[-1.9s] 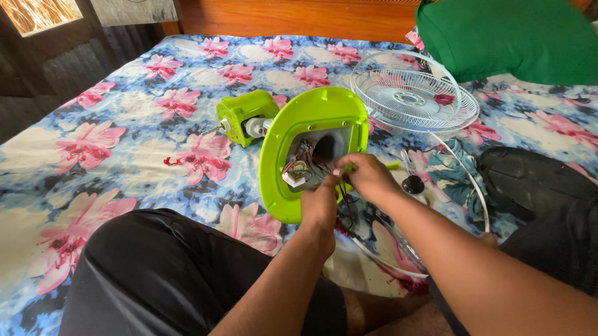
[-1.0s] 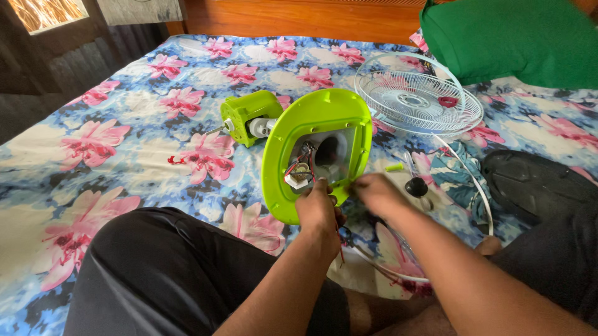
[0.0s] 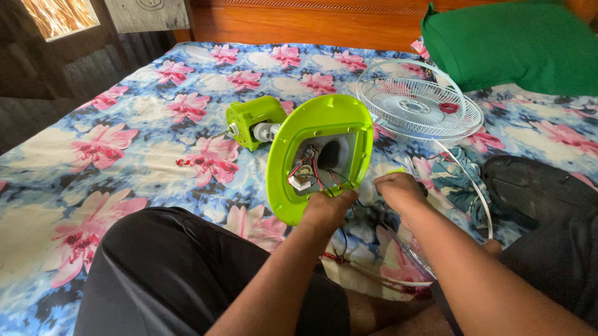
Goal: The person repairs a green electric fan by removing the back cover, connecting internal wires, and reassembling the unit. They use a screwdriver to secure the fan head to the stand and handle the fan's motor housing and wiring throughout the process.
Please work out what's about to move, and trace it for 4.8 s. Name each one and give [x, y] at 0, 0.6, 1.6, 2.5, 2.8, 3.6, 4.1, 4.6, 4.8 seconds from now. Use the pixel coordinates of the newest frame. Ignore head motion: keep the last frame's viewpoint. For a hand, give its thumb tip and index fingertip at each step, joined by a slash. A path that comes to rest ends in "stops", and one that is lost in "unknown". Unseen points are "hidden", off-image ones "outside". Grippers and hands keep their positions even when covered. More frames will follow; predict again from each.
green and grey table fan body: [302, 149] [302, 150] [294, 145] [321, 114] [318, 107] [307, 126] [309, 130] [309, 125] [311, 126]
clear-handled tester screwdriver: [412, 253] [412, 253] [412, 253] [412, 253] [412, 253] [412, 253] [412, 253] [423, 260] [401, 222]
left hand: [356, 193]/[348, 201] [281, 161]/[280, 194] [236, 152]/[239, 155] [325, 102]/[306, 107] [319, 86]/[295, 69] [315, 130]/[298, 95] [314, 131]/[297, 98] [308, 119]/[300, 90] [309, 118]/[299, 92]
right hand: [378, 185]/[374, 183] [371, 135]/[358, 146] [338, 92]/[319, 116] [418, 131]/[375, 136] [383, 160]/[361, 155] [333, 216]/[342, 203] [399, 186]/[397, 187] [411, 264]/[423, 265] [381, 214]/[392, 221]

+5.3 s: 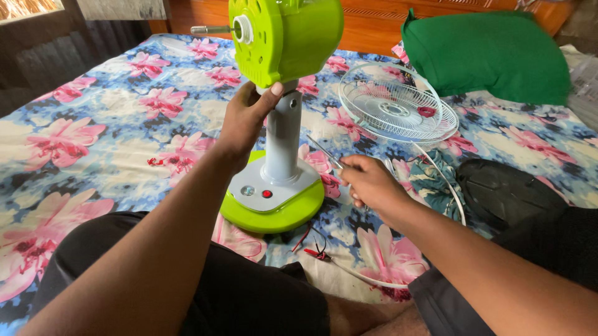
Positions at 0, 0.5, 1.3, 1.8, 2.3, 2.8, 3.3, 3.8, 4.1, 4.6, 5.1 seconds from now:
green and grey table fan body: [282, 126] [283, 130] [290, 113] [282, 115] [283, 121] [292, 130] stops
clear-handled tester screwdriver: [342, 168] [335, 178] [338, 188] [347, 187] [356, 156] [335, 137] [325, 134] [328, 132] [326, 129] stops
left hand: [278, 90]/[275, 87] [296, 113]/[276, 91] [301, 84]/[289, 74] [287, 89]/[269, 82] [285, 105]/[278, 91] [302, 118]/[291, 100] [301, 120]/[289, 100] [301, 119]/[287, 101] [300, 120]/[288, 101] [301, 120]/[286, 99] [300, 122]/[288, 103]
right hand: [339, 170]/[336, 167] [336, 178]/[332, 178] [335, 186]/[330, 190] [335, 182]/[330, 182] [341, 156]/[335, 157] [334, 139]/[334, 150] [335, 138]/[326, 146] [336, 137]/[327, 145] [329, 140]/[327, 145] [330, 138]/[327, 143] [331, 126]/[314, 135]

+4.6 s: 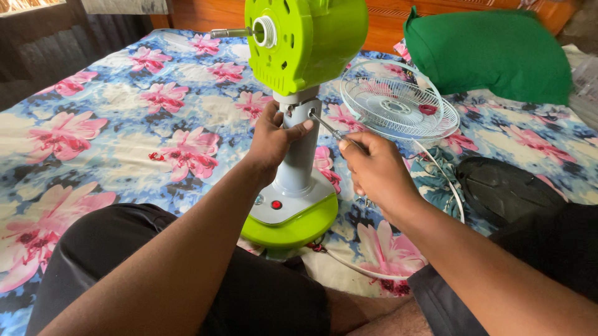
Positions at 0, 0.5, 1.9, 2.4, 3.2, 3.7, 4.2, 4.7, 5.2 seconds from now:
green and grey table fan body: [299, 135] [298, 136] [283, 116] [284, 117] [293, 122] [295, 124] [292, 130] stops
clear-handled tester screwdriver: [348, 142] [345, 140] [346, 134] [336, 113] [332, 117] [329, 125] [332, 130] [336, 130] [340, 122]
left hand: [310, 124]/[295, 102] [309, 126]/[297, 107] [286, 99]/[276, 93] [283, 93]/[282, 90] [294, 103]/[284, 97] [297, 108]/[286, 99] [300, 123]/[292, 103] [302, 123]/[288, 102] [306, 125]/[286, 106]
right hand: [341, 144]/[337, 148] [342, 132]/[324, 140] [343, 130]/[339, 133] [332, 114]/[324, 112] [324, 124]/[319, 109] [323, 125]/[322, 129] [324, 114]/[308, 118] [322, 126]/[328, 139] [336, 127]/[341, 124]

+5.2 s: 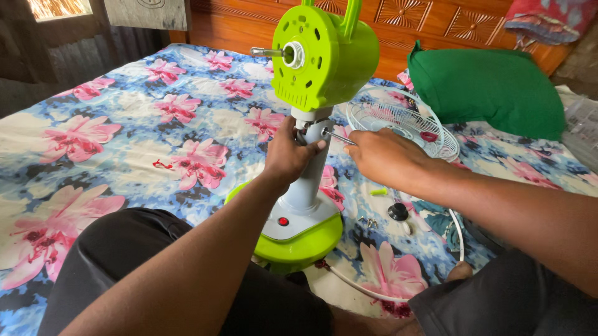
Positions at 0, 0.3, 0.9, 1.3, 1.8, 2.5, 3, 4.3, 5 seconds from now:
clear-handled tester screwdriver: [357, 146] [362, 147] [363, 144] [355, 147] [359, 154] [361, 153] [364, 155] [372, 150] [366, 156]
right hand: [354, 150]/[358, 147] [355, 125]/[340, 137] [353, 131]/[333, 140] [349, 146]/[343, 143] [354, 144]/[325, 143] [359, 144]/[328, 137] [362, 144]/[336, 140] [378, 133]/[354, 145] [364, 141]/[333, 142]

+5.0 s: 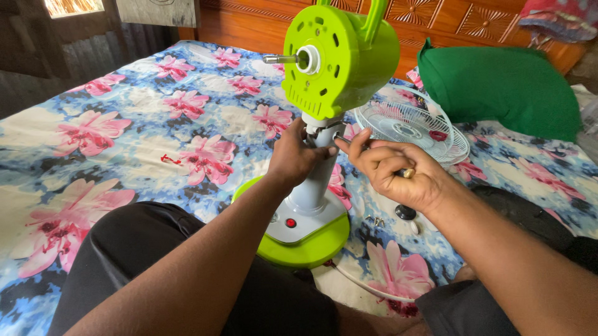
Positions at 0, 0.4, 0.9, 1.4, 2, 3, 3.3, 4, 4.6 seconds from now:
left hand: [334, 150]/[317, 125] [334, 149]/[318, 125] [335, 150]/[318, 123] [339, 138]/[313, 120] [340, 133]/[323, 122] [331, 138]/[323, 124] [326, 140]/[319, 125] stops
right hand: [375, 140]/[342, 141] [361, 154]/[345, 148] [365, 145]/[340, 151] [354, 159]/[362, 153] [395, 149]/[372, 159] [364, 162]/[363, 152] [365, 156]/[370, 155] [368, 156]/[379, 156] [361, 165]/[376, 163]

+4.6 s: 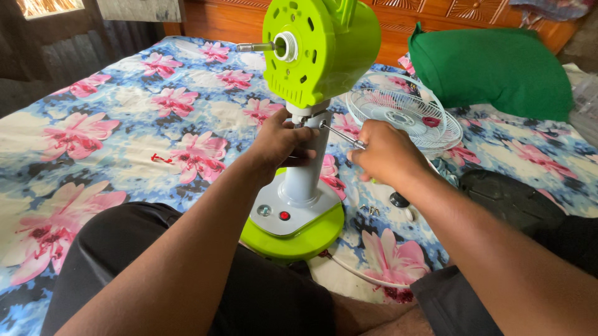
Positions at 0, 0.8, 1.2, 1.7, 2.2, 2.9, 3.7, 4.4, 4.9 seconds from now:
clear-handled tester screwdriver: [362, 147] [359, 154] [361, 150] [364, 156] [361, 155] [357, 159] [364, 145] [384, 156] [356, 168]
left hand: [315, 134]/[308, 117] [318, 134]/[308, 118] [321, 135]/[307, 120] [321, 133]/[307, 117] [326, 125]/[310, 111] [310, 134]/[308, 117] [309, 130]/[307, 119] [323, 129]/[315, 112] [329, 132]/[316, 113]
right hand: [349, 154]/[364, 151] [348, 158]/[360, 164] [336, 137]/[344, 151] [327, 140]/[342, 145] [370, 135]/[345, 155] [352, 146]/[345, 162] [355, 154]/[366, 152] [357, 146]/[367, 149] [346, 158]/[338, 159]

